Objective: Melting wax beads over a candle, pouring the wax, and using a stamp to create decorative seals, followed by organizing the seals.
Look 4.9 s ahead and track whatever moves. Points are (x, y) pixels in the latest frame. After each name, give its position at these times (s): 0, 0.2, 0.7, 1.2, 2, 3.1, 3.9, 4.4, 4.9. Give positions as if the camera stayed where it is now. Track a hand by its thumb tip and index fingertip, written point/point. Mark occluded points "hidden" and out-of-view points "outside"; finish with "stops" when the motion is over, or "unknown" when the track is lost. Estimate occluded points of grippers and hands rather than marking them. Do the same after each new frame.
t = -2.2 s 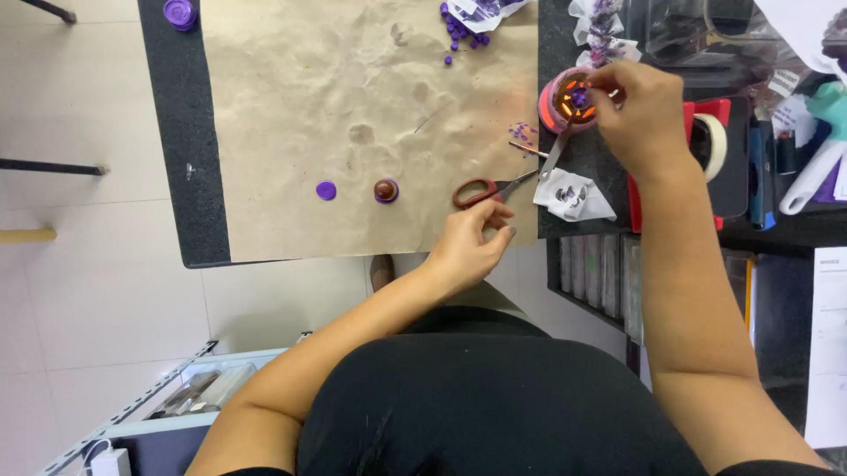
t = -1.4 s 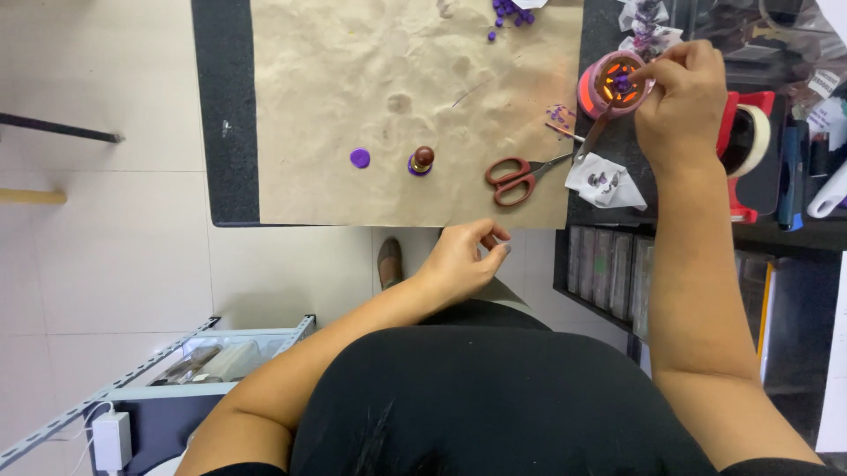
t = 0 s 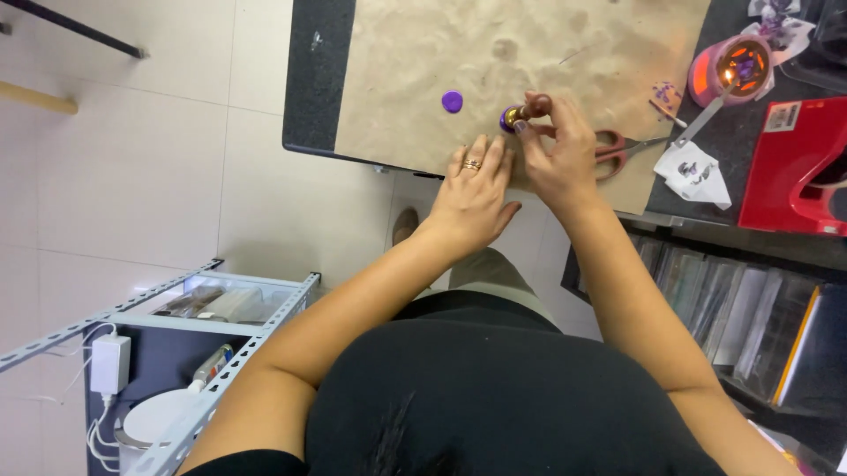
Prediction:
wooden-handled brass wax stamp: (528, 111) (528, 110) (529, 108) (534, 104) (589, 51) (463, 89) (458, 91) stops
left hand: (515, 206)/(507, 153) (511, 206)/(507, 152) (511, 204)/(512, 148) (511, 208)/(513, 149) (466, 155)/(447, 118) (404, 128)/(380, 71) stops
right hand: (521, 120)/(528, 96) (522, 116)/(522, 105) (526, 114)/(524, 109) (532, 110)/(527, 103) (581, 49)/(579, 46) (461, 95)/(458, 79) (455, 96)/(454, 81) stops

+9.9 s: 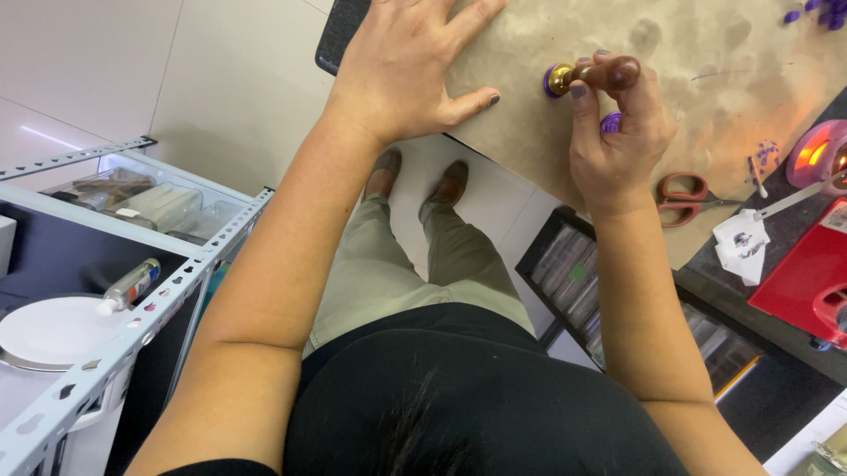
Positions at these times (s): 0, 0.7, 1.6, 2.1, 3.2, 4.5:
left hand: (497, 95)/outside (496, 96)/outside (495, 94)/outside (530, 84)/outside (524, 90)/outside (615, 194)/(590, 197)
right hand: (584, 79)/(597, 62) (587, 78)/(592, 71) (632, 114)/(715, 54) (720, 116)/(755, 80) (682, 116)/(711, 80) (626, 150)/(613, 121)

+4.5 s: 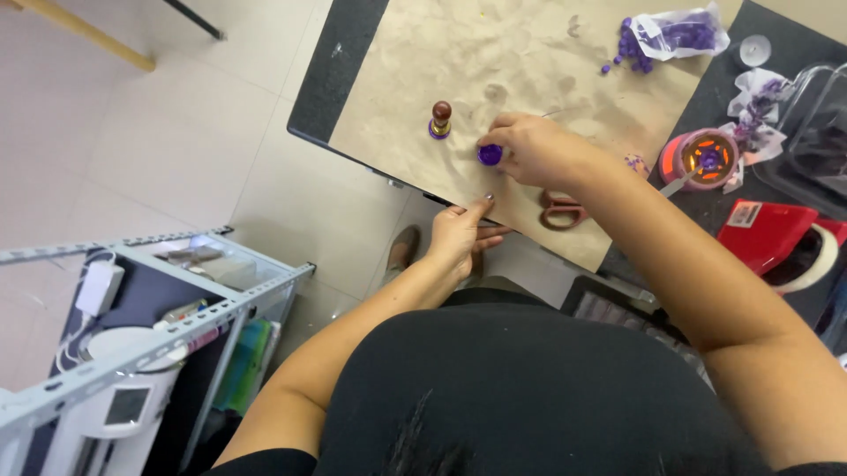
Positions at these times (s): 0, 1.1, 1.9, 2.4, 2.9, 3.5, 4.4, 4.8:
left hand: (493, 197)/(488, 207) (499, 212)/(477, 182) (502, 210)/(473, 178) (501, 211)/(473, 183) (502, 212)/(474, 181) (498, 203)/(475, 170) (490, 210)/(481, 178) (494, 209)/(485, 174)
right hand: (503, 168)/(489, 149) (500, 156)/(486, 150) (508, 141)/(486, 159) (503, 155)/(477, 152) (498, 154)/(472, 148) (496, 152)/(499, 148) (491, 166)/(492, 155) (501, 166)/(495, 154)

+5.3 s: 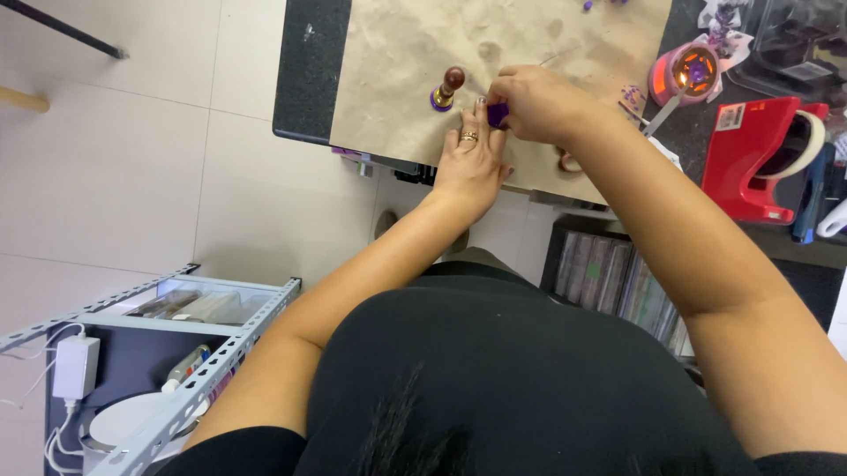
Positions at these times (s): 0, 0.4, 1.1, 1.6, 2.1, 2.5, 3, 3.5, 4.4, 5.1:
single purple wax seal: (498, 115) (498, 116) (503, 119) (532, 128) (476, 178) (411, 116) outside hidden hidden hidden
stack of purple wax seals: hidden hidden hidden hidden hidden outside outside outside (342, 71) (330, 206)
left hand: (508, 166)/(493, 129) (509, 166)/(491, 131) (509, 162)/(489, 135) (511, 171)/(496, 135) (470, 178)/(472, 175) (401, 107)/(406, 107) outside outside (325, 67)/(339, 40) (308, 189)/(328, 170)
right hand: (510, 120)/(497, 112) (512, 115)/(503, 115) (515, 114)/(508, 119) (532, 125)/(535, 119) (482, 174)/(479, 170) (495, 163)/(490, 161) (539, 140)/(533, 135) (544, 136)/(537, 131) (470, 164)/(466, 157) (375, 210)/(348, 203)

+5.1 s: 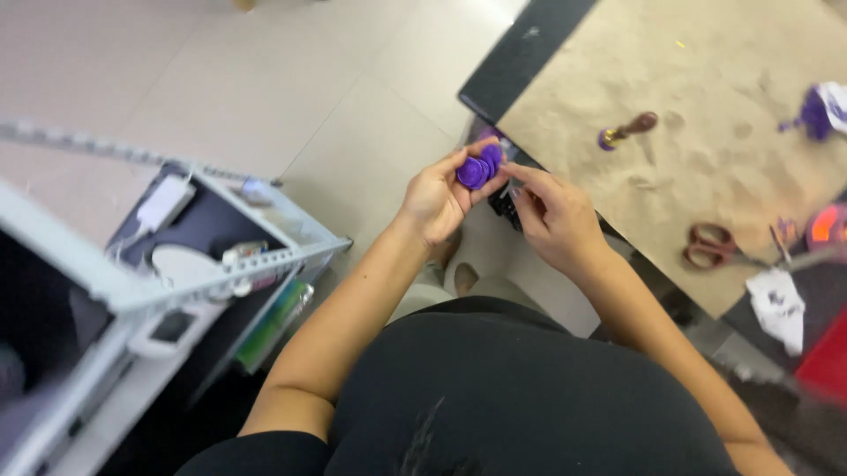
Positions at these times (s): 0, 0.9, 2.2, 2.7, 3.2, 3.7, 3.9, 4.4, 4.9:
stack of purple wax seals: (479, 168) outside outside stops
left hand: (467, 147)/(492, 140) outside outside outside outside outside outside outside outside
right hand: (520, 189)/(504, 171) (351, 349)/(337, 335) (308, 397)/(306, 378) (309, 395)/(308, 376) (311, 396)/(311, 377) (317, 394)/(316, 376) (315, 396)/(316, 379) (323, 392)/(323, 375) outside

